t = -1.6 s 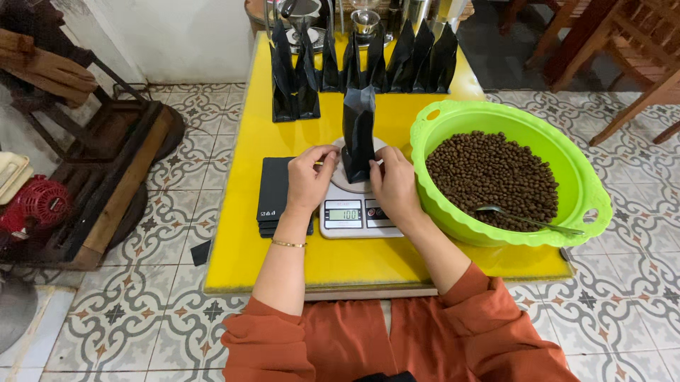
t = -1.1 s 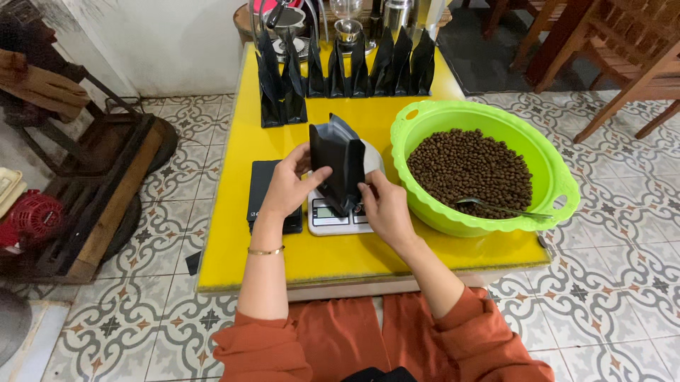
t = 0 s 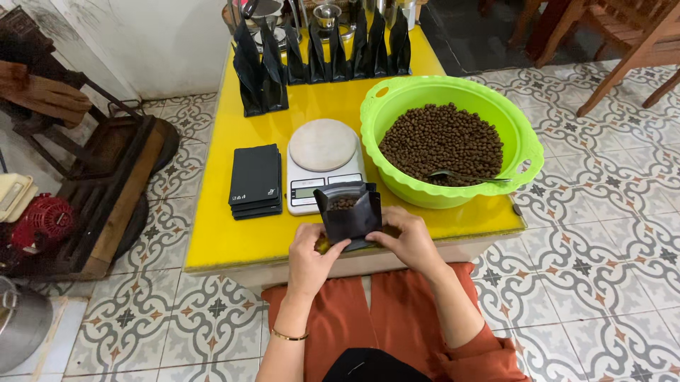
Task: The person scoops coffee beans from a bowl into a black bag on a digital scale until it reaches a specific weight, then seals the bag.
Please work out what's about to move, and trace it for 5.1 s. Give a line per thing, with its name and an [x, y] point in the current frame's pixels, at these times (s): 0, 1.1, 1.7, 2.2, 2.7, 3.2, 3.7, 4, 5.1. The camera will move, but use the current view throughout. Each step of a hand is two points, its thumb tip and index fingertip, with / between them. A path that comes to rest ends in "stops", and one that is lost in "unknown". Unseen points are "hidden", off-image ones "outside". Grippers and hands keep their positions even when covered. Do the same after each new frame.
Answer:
left hand: [348, 242]/[331, 236] [338, 245]/[332, 253] [334, 248]/[334, 241] [333, 250]/[333, 248] [362, 246]/[341, 221] [362, 228]/[347, 208] [358, 219]/[342, 199] [351, 212]/[339, 199] [358, 207]/[351, 205]
right hand: [368, 236]/[375, 229] [371, 236]/[383, 238] [374, 237]/[380, 237] [374, 236]/[376, 224] [361, 246]/[370, 191] [354, 230]/[362, 205] [362, 216]/[370, 198] [357, 212]/[364, 194] [359, 206]/[362, 203]

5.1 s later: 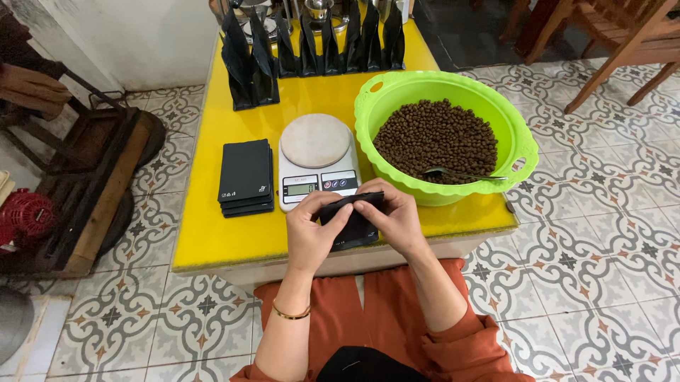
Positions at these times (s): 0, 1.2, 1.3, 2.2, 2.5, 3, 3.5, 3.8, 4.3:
left hand: [352, 205]/[345, 203] [323, 205]/[331, 218] [343, 206]/[341, 204] [314, 199]/[336, 205] [342, 210]/[334, 210] [343, 211]/[338, 219] [341, 210]/[337, 218] [338, 210]/[335, 220] [338, 211]/[332, 228]
right hand: [354, 204]/[356, 200] [369, 194]/[369, 200] [351, 209]/[359, 185] [348, 200]/[347, 193] [348, 204]/[351, 196] [345, 210]/[350, 210] [341, 210]/[348, 211] [345, 211]/[353, 209] [349, 207]/[359, 212]

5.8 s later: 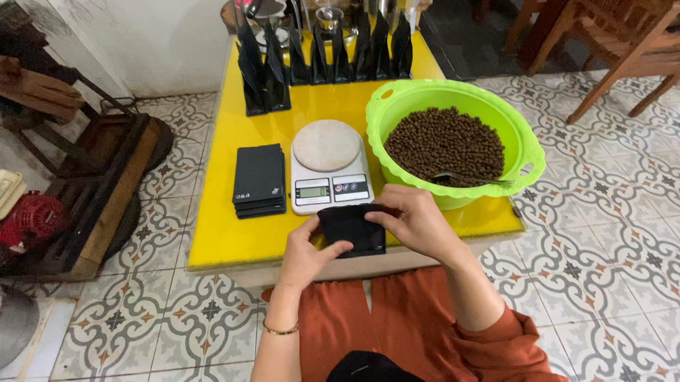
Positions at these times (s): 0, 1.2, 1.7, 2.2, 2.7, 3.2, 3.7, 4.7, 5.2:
black coffee pouch: [353, 229] [301, 83] [295, 75] [295, 72] [301, 76] stops
black coffee pouch: [258, 173] [258, 173] [258, 173] [258, 173] [258, 173] [261, 180] [242, 191] [351, 197] [363, 194]
left hand: [350, 246]/[335, 219] [319, 229]/[319, 232] [316, 228]/[317, 234] [315, 227]/[315, 229] [269, 214]/[270, 210] [260, 220]/[235, 214] [249, 217]/[252, 203] [352, 228]/[341, 208] [358, 240]/[349, 219]
right hand: [369, 214]/[369, 213] [306, 70]/[308, 77] [293, 69]/[300, 75] [292, 90]/[301, 85] [256, 198]/[263, 174] [266, 205]/[273, 201] [257, 223]/[253, 213] [380, 222]/[379, 208] [367, 243]/[365, 216]

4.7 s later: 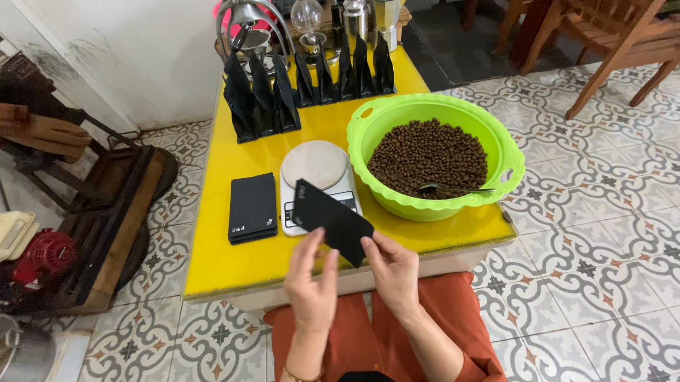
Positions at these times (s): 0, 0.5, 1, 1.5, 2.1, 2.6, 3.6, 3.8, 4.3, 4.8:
black coffee pouch: [331, 221] [342, 217] [345, 213] [345, 227] [361, 233] [362, 240] [360, 249] [355, 247] [346, 235] [354, 238]
left hand: [336, 251]/[323, 231] [343, 262]/[334, 241] [351, 252]/[342, 237] [346, 252]/[346, 255] [364, 271]/[365, 275] [331, 208]/[322, 191] [316, 210]/[324, 219] [307, 209]/[314, 222] [296, 216]/[307, 229] [299, 225]/[307, 228]
right hand: [365, 242]/[363, 228] [349, 265]/[346, 238] [359, 250]/[354, 241] [379, 237]/[377, 242] [359, 247]/[352, 237] [359, 252]/[350, 235] [374, 265]/[354, 235] [375, 266]/[353, 232] [364, 271]/[373, 290] [382, 253]/[362, 248]

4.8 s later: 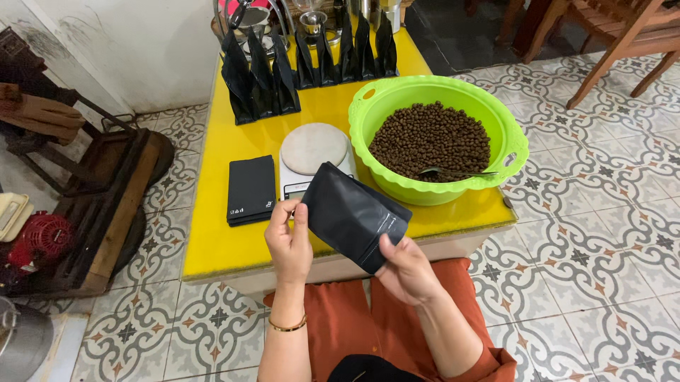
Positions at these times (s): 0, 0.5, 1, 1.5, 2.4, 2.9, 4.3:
black coffee pouch: [354, 218] [350, 231] [355, 238] [351, 233] [333, 217] [346, 209] [337, 191]
left hand: [298, 206]/[306, 209] [321, 197]/[311, 201] [317, 214]/[318, 209] [307, 209]/[311, 210] [278, 210]/[280, 221] [343, 249]/[320, 189] [351, 208]/[323, 169]
right hand: [381, 234]/[361, 229] [376, 233]/[344, 232] [363, 244]/[350, 226] [365, 240]/[351, 226] [390, 241]/[380, 230] [367, 242]/[374, 230] [446, 172]/[466, 170]

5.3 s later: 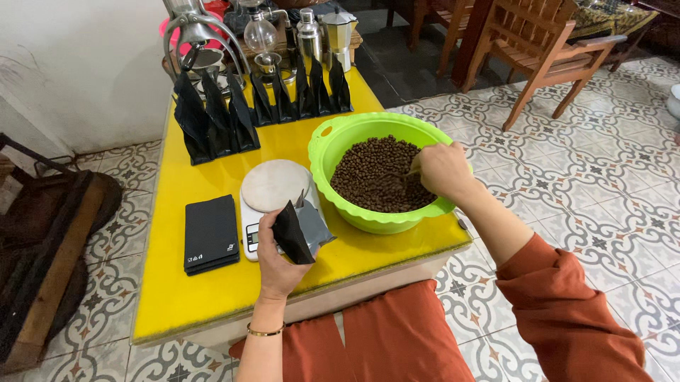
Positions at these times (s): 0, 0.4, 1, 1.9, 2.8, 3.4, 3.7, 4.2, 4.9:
black coffee pouch: [300, 231] [299, 228] [304, 209] [306, 206] [303, 210] stops
metal spoon: [412, 173] [395, 184] [399, 166] [355, 170] [353, 166] [383, 195] [386, 184] [394, 174] [359, 173]
left hand: [317, 247]/[279, 210] [315, 244]/[279, 207] [316, 228]/[282, 192] [320, 223]/[286, 191] [317, 223]/[282, 196] [320, 229]/[285, 198] stops
right hand: [427, 165]/[423, 172] [406, 177]/[400, 175] [418, 164]/[410, 161] [372, 161]/[360, 157] [384, 160]/[370, 166] [388, 191]/[383, 192] [396, 182]/[392, 180] [409, 173]/[404, 168] [379, 171]/[372, 166]

